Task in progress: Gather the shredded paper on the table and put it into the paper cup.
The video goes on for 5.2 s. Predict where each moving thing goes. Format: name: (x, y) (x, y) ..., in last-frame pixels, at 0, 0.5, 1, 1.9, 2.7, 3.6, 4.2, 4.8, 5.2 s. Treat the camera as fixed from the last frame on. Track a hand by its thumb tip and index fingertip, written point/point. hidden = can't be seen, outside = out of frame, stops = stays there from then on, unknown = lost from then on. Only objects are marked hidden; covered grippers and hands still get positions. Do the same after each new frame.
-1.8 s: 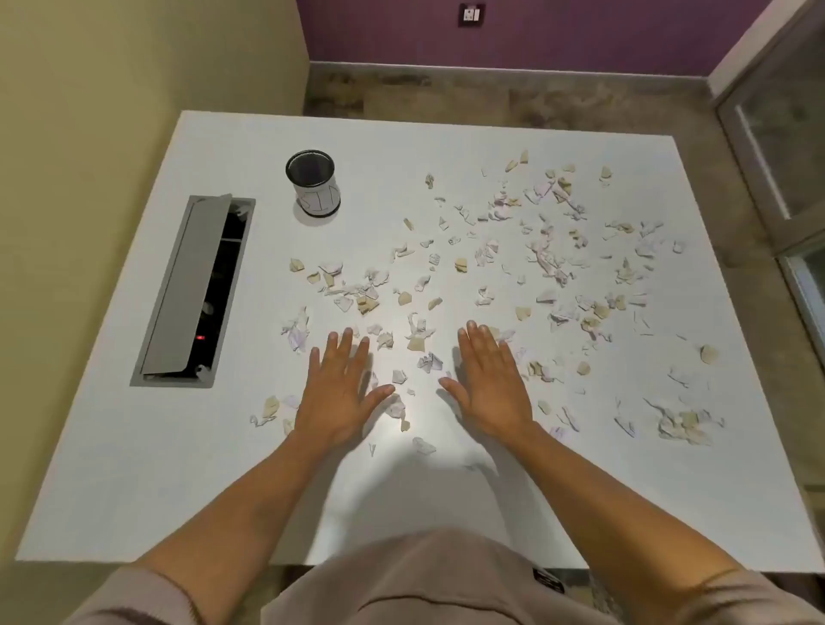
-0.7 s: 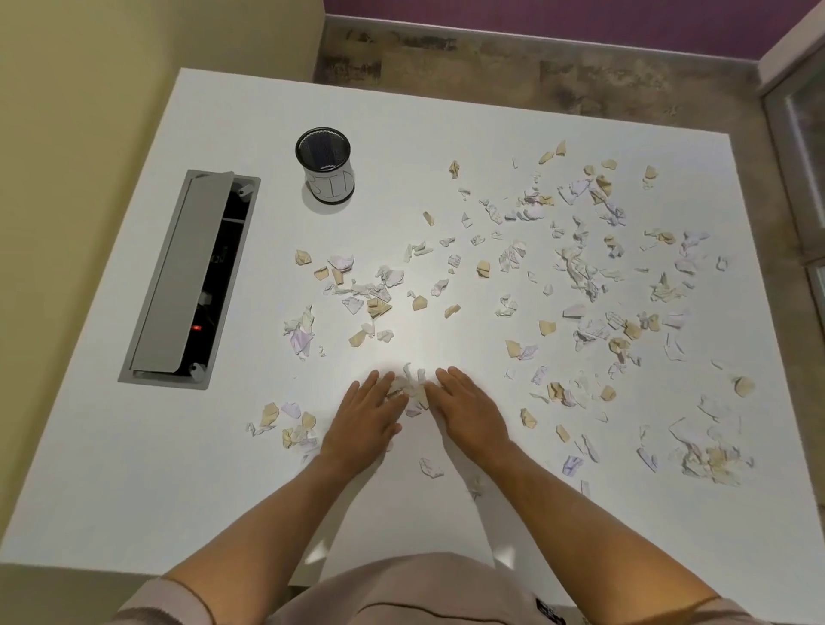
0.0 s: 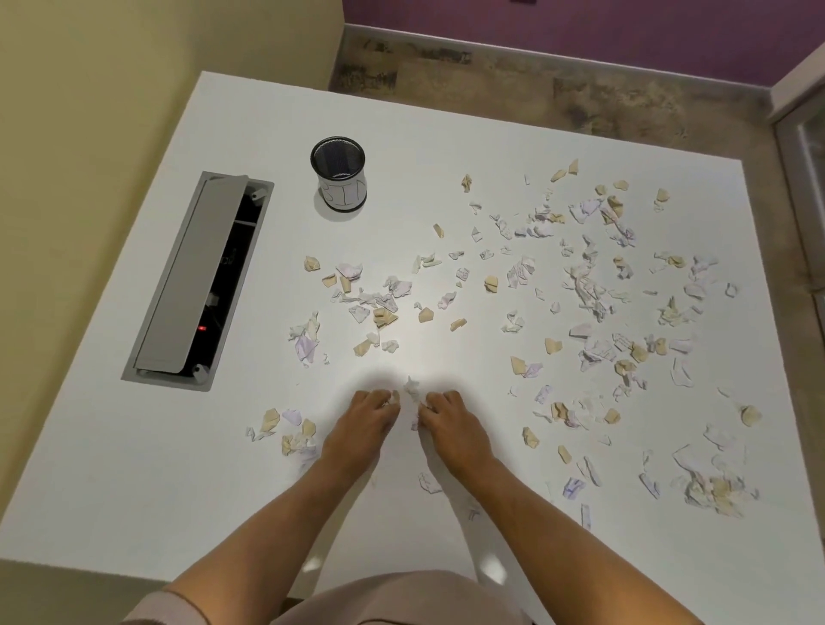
bunch of paper scraps: (392, 398) (386, 385) (347, 217) (337, 167) (337, 167) hidden hidden hidden hidden
bunch of paper scraps: (420, 402) (418, 383) (408, 292) (390, 243) (339, 145) (337, 169) stops
bunch of paper scraps: (357, 291) (357, 291) (357, 291) (357, 291) (357, 291) (349, 294) (368, 337) (372, 328) (366, 324)
bunch of paper scraps: (391, 298) (391, 298) (391, 298) (391, 298) (391, 298) (378, 300) (389, 332) (385, 339) (388, 327)
left hand: (390, 414)/(393, 416) (384, 393)/(395, 386) (355, 226)/(350, 214) (304, 181)/(310, 178) (335, 298)/(329, 282) (342, 287)/(332, 260) (381, 366)/(378, 311) (368, 339)/(379, 334) (368, 330)/(378, 326)
right hand: (421, 419)/(423, 409) (426, 381)/(424, 375) (406, 294)/(401, 296) (394, 243)/(393, 242) (343, 131)/(339, 146) (382, 286)/(394, 276) (382, 344)/(402, 302) (381, 341)/(385, 339) (394, 327)/(396, 337)

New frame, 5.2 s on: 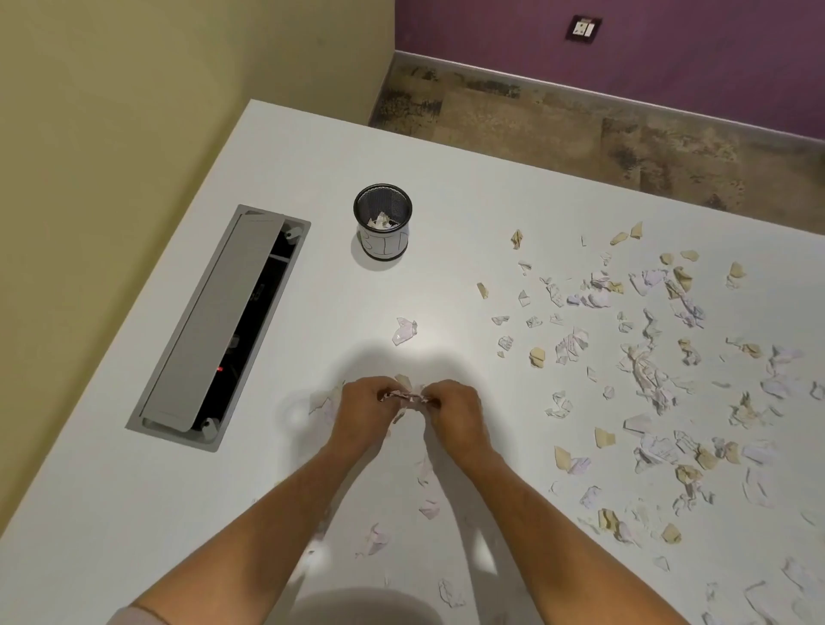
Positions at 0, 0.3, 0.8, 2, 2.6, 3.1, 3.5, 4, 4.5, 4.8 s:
bunch of paper scraps: (394, 393) (385, 344) (379, 200) (380, 214) hidden hidden hidden hidden hidden hidden
bunch of paper scraps: (419, 399) (437, 343) (452, 319) (422, 209) (383, 209) (383, 217) stops
bunch of paper scraps: hidden hidden hidden hidden hidden hidden (360, 425) (376, 452) (367, 447) (369, 448)
bunch of paper scraps: hidden hidden hidden hidden hidden hidden (401, 383) (435, 442) (427, 449) (427, 457)
left hand: (397, 402)/(408, 400) (392, 343)/(393, 341) (386, 203)/(382, 201) (387, 390)/(376, 360) (388, 392)/(375, 362) (387, 388)/(377, 361) (362, 388)/(364, 359) (374, 460)/(369, 417) (344, 486)/(306, 459) (377, 482)/(346, 437)
right hand: (425, 401)/(427, 414) (432, 355)/(434, 357) (441, 331)/(440, 328) (423, 214)/(421, 217) (413, 198)/(403, 200) (421, 291)/(410, 270) (394, 391)/(394, 361) (443, 449)/(450, 410) (424, 495)/(436, 450) (427, 480)/(439, 445)

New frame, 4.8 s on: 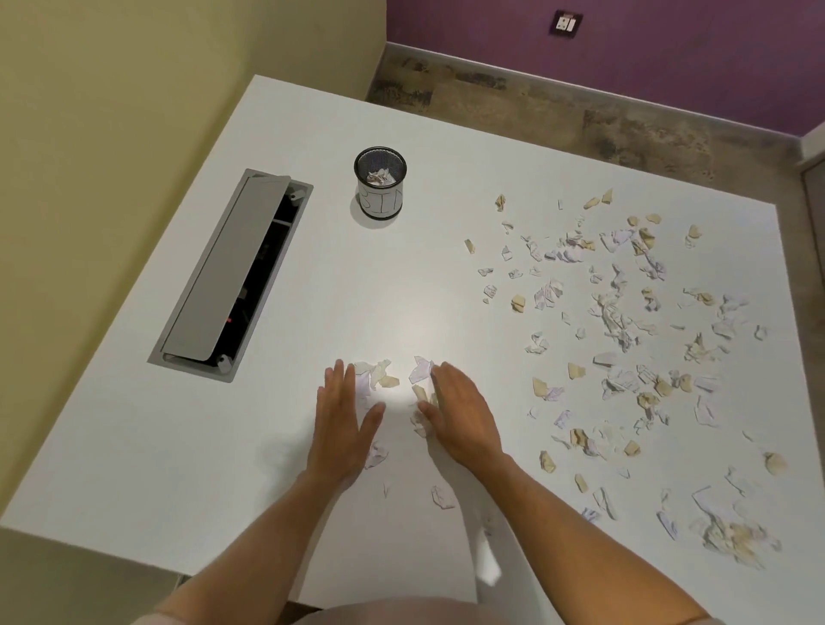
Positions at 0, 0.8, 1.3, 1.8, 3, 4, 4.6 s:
bunch of paper scraps: (370, 379) (374, 413) (392, 412) (390, 413) (380, 150) (376, 166) (376, 166)
bunch of paper scraps: (421, 381) (423, 426) (413, 429) (425, 407) (431, 304) (418, 216) (392, 155)
left hand: (378, 401)/(349, 366) (386, 464)/(373, 399) (382, 436)/(389, 432) (383, 421)/(399, 418) (391, 164)/(385, 157) (371, 301)/(364, 277) (371, 305)/(364, 277)
right hand: (421, 400)/(432, 373) (418, 450)/(428, 404) (415, 436)/(417, 432) (436, 413)/(424, 402) (434, 294)/(433, 286) (415, 209)/(418, 204) (394, 153)/(394, 138)

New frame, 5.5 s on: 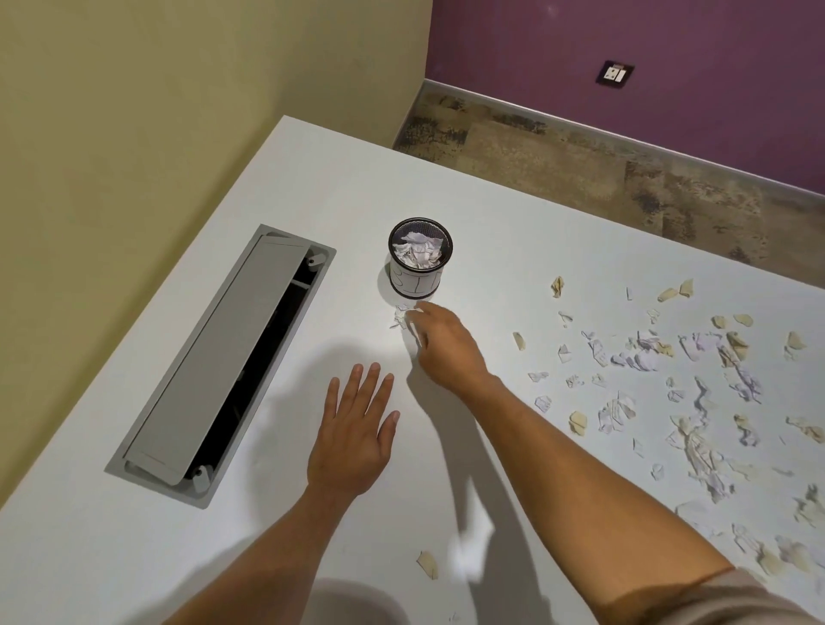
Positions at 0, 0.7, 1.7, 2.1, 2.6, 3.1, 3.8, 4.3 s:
crumpled white paper scrap: (407, 320) (434, 407) (447, 537) (447, 537) (447, 537) hidden hidden hidden
bunch of paper scraps: hidden hidden outside outside outside (447, 621) outside outside
left hand: (392, 413)/(385, 375) (391, 413)/(385, 377) outside/(283, 604) outside/(387, 588) (407, 578)/(389, 515) (470, 594)/(458, 519) outside outside
right hand: (426, 336)/(410, 322) (470, 447)/(442, 400) outside/(524, 611) outside/(502, 621) outside outside outside outside

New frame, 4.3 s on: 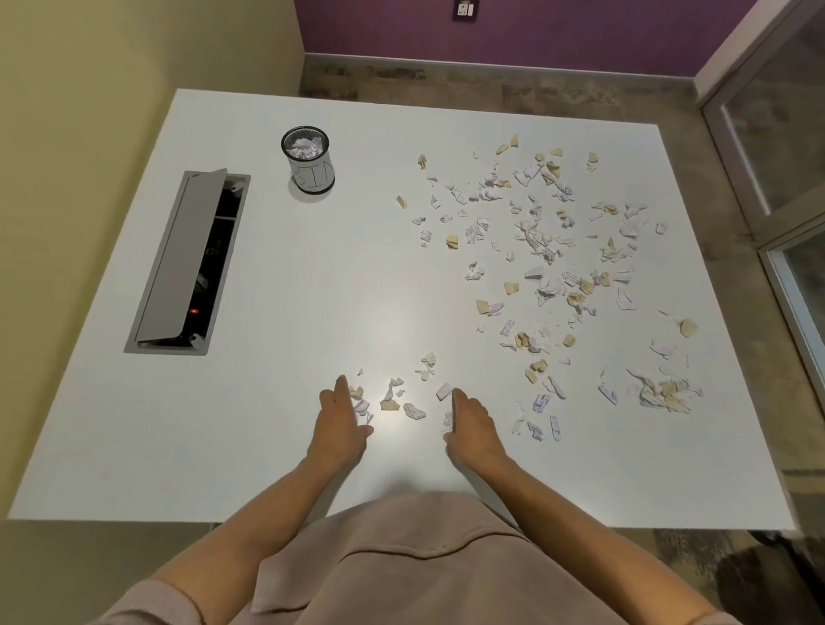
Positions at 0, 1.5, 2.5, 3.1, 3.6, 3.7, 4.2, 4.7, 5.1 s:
bunch of paper scraps: (365, 403) (390, 400) (334, 276) (302, 131) (300, 136) (300, 136) (300, 136) hidden hidden
bunch of paper scraps: (445, 403) (417, 406) (383, 291) (359, 214) (353, 200) (343, 194) (319, 137) (305, 146) (305, 146)
left hand: (371, 431)/(348, 383) (386, 405)/(387, 405) (341, 278)/(340, 272) (304, 129)/(300, 126) (288, 174)/(292, 168) (297, 208)/(301, 207) (333, 283)/(319, 257) stops
right hand: (451, 432)/(448, 402) (429, 410)/(431, 415) (375, 276)/(374, 269) (348, 201)/(349, 194) (342, 188)/(342, 180) (333, 182)/(332, 174) (311, 130)/(311, 123) (327, 125)/(313, 113) (369, 186)/(354, 179)

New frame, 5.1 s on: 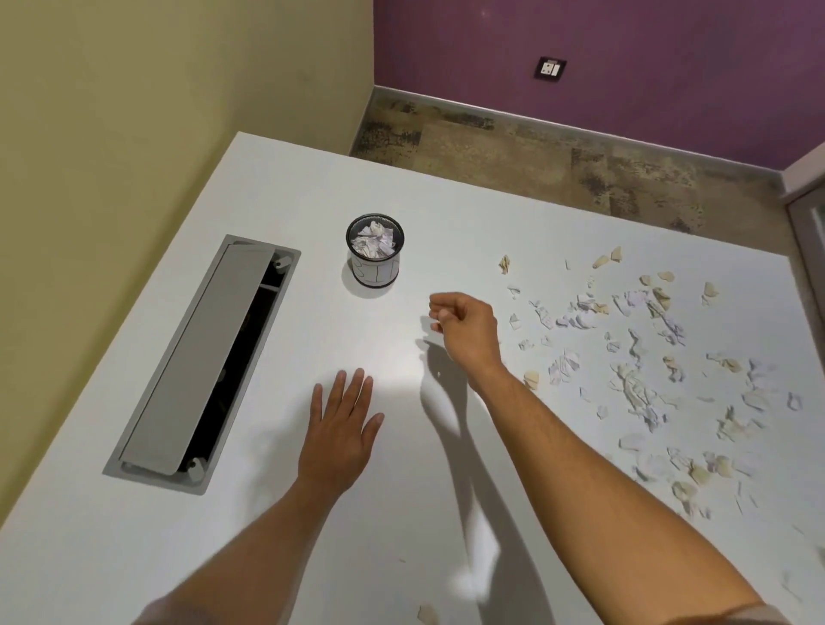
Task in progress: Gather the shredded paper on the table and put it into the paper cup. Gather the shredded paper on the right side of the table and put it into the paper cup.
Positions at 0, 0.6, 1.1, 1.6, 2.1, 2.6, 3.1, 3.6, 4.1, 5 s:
pile of yellow, white and purple paper scraps: (613, 549) (613, 549) (613, 549) (613, 549) (614, 584) (599, 552) (596, 624) outside outside outside
left hand: (376, 416)/(365, 380) (415, 567)/(407, 510) outside/(445, 583) outside/(486, 594) (557, 617)/(543, 563) (608, 548)/(599, 504) outside/(598, 623) outside/(495, 597) outside/(532, 595) outside/(534, 594)
right hand: (448, 313)/(431, 301) (469, 534)/(468, 491) outside/(522, 598) outside outside/(679, 616) (636, 572)/(647, 531) outside/(626, 616) outside outside outside

